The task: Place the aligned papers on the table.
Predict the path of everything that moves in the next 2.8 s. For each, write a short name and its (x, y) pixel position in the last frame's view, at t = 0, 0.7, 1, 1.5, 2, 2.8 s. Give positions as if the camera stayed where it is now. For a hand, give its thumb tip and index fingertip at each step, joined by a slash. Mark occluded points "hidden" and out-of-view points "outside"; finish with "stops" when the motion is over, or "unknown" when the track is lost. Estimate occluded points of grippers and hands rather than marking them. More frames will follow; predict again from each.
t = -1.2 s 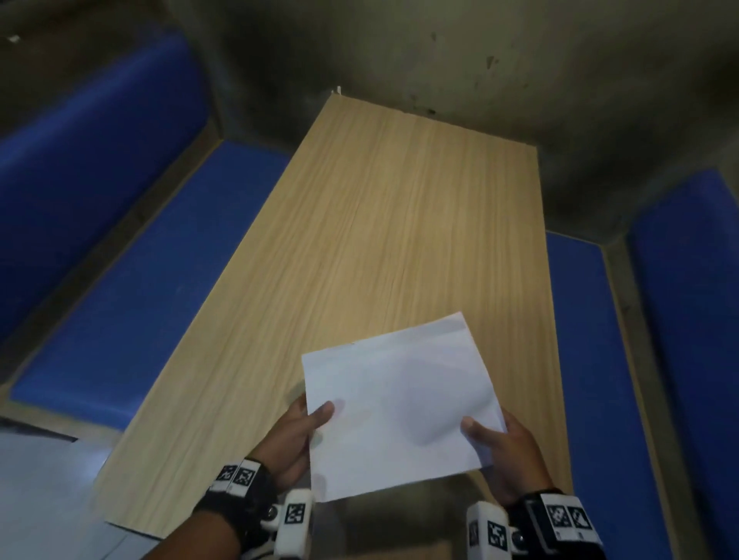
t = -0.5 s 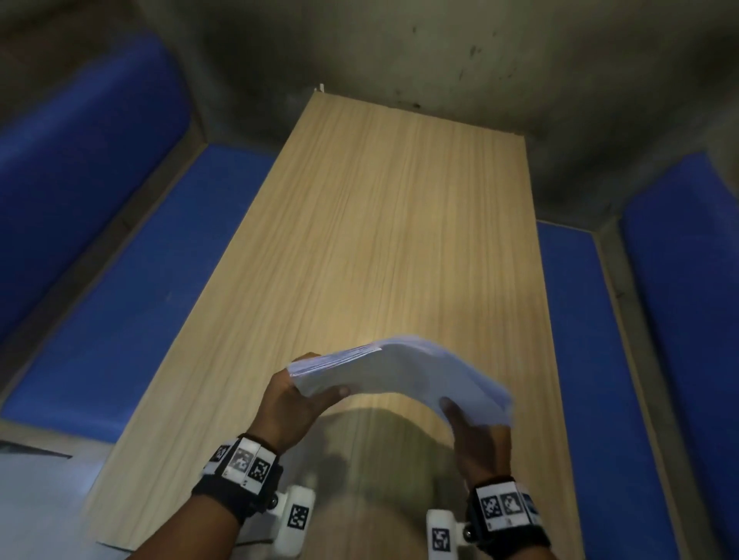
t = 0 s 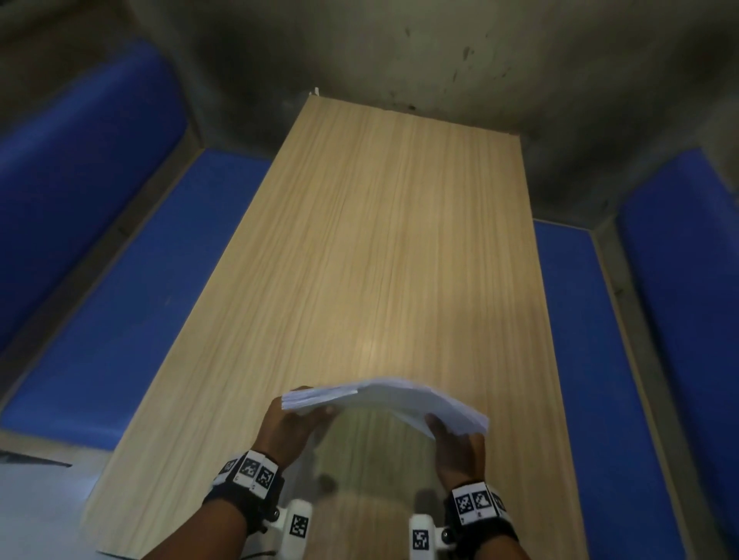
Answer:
stack of white papers: (387, 398) (395, 460) (379, 409) (396, 399) (382, 397) (371, 445)
left hand: (329, 410)/(332, 405) (375, 427)/(377, 414) (342, 400)/(338, 396) (343, 390)/(351, 387) (343, 400)/(345, 401) (319, 443)/(325, 417)
right hand: (421, 404)/(437, 412) (443, 398)/(444, 406) (450, 413)/(457, 395) (430, 409)/(432, 409) (423, 411)/(418, 409) (435, 447)/(432, 442)

